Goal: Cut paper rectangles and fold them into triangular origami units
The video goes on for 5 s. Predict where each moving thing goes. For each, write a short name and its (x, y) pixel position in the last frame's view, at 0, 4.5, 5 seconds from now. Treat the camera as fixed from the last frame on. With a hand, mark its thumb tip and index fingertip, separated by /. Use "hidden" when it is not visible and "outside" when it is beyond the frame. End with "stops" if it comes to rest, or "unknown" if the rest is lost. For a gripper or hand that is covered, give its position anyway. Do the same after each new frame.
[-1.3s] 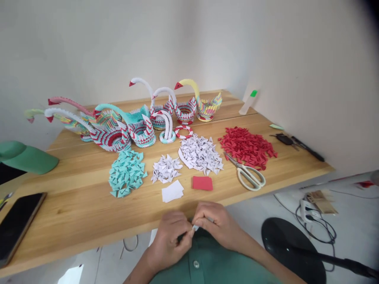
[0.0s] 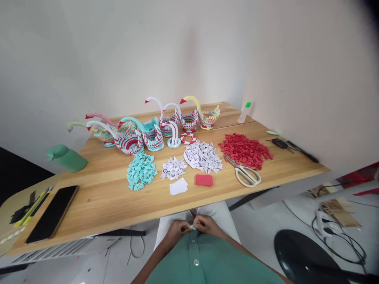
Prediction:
small folded white paper: (192, 227) hidden (192, 194)
right hand: (192, 225)/(193, 225) (199, 221)/(199, 226) (200, 195)/(194, 196)

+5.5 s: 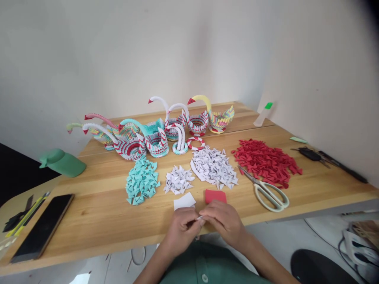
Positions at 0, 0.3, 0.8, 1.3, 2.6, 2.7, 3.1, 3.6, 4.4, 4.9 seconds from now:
right hand: (207, 216)/(200, 216) (209, 213)/(202, 214) (208, 212)/(203, 213) (207, 213)/(208, 222) (206, 214)/(206, 221) (205, 214)/(206, 220) (207, 214)/(205, 221) (207, 213)/(205, 220) stops

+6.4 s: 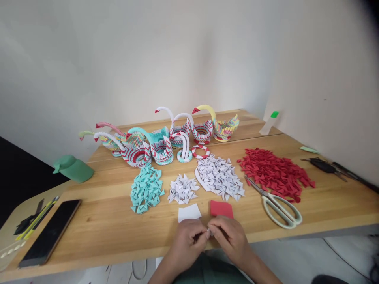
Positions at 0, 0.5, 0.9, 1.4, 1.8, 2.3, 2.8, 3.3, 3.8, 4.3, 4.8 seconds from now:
small folded white paper: (210, 231) (211, 231) (210, 232) (215, 227) (208, 226) (207, 218) (206, 214) stops
pair of white origami swan necks: (185, 140) (185, 140) (185, 140) (185, 140) (185, 140) (185, 140) (185, 140) (185, 139) (187, 141) (194, 138) (191, 189)
left hand: (207, 231)/(203, 245) (207, 232)/(202, 245) (209, 232)/(199, 247) (204, 225)/(204, 244) (197, 220)/(200, 237) (195, 219)/(197, 238) (192, 220)/(196, 238) (191, 218)/(196, 236) (188, 219)/(194, 235) (188, 218)/(193, 235) (167, 180)/(172, 189)
right hand: (212, 225)/(210, 232) (212, 225)/(210, 231) (211, 227)/(210, 234) (217, 221)/(212, 222) (208, 220)/(204, 221) (210, 219)/(204, 216) (234, 152)/(232, 132) (183, 145)/(193, 131) (183, 145)/(192, 132) (190, 140)/(190, 130) (201, 184)/(192, 181)

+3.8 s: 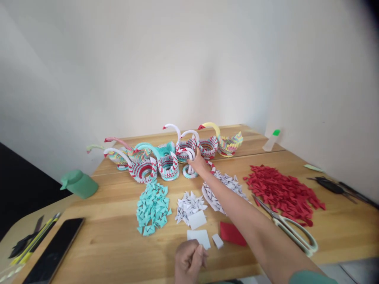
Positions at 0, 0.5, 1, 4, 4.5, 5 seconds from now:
pair of white origami swan necks: (192, 155) (200, 154) (199, 207) (207, 202) stops
left hand: (198, 243)/(204, 262) (198, 242)/(204, 263) (176, 200)/(181, 210) (184, 151)/(179, 149) unknown
right hand: (187, 159)/(196, 147) (196, 156)/(196, 145) (209, 203)/(199, 199) (188, 150)/(190, 151) unknown

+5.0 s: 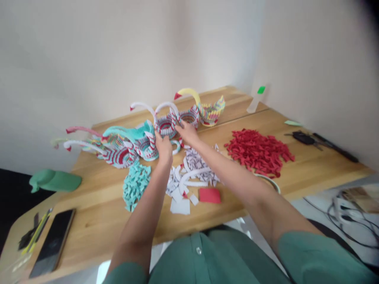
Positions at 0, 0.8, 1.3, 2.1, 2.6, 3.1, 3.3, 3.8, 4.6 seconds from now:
pair of white origami swan necks: (189, 174) (188, 177) (191, 170) (185, 177) (194, 158) (194, 166) (194, 168) (191, 171) (184, 163)
left hand: (166, 135)/(158, 127) (167, 218)/(174, 211) (167, 216)/(175, 210) (166, 216)/(173, 211) (162, 211)/(167, 204) (177, 195)/(167, 170) (178, 191)/(172, 171) (175, 190)/(179, 180) (167, 174)/(172, 172)
right hand: (176, 127)/(176, 124) (195, 182)/(185, 176) (199, 168)/(192, 164) (191, 188)/(182, 176) (200, 166)/(196, 164) (203, 179)/(194, 171) (204, 179)/(194, 166) (202, 179)/(191, 167) (193, 171)/(184, 160)

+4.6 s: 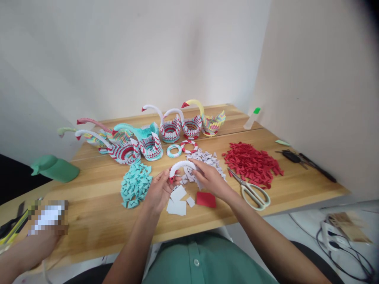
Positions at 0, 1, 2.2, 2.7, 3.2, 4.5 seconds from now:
pair of white origami swan necks: (185, 164) (182, 162) (174, 134) (173, 135) (173, 133) (176, 136)
right hand: (194, 171)/(187, 159) (186, 170)/(186, 171) (174, 141)/(175, 142) (177, 140)/(177, 139) (170, 143)/(168, 140) (176, 140)/(178, 138)

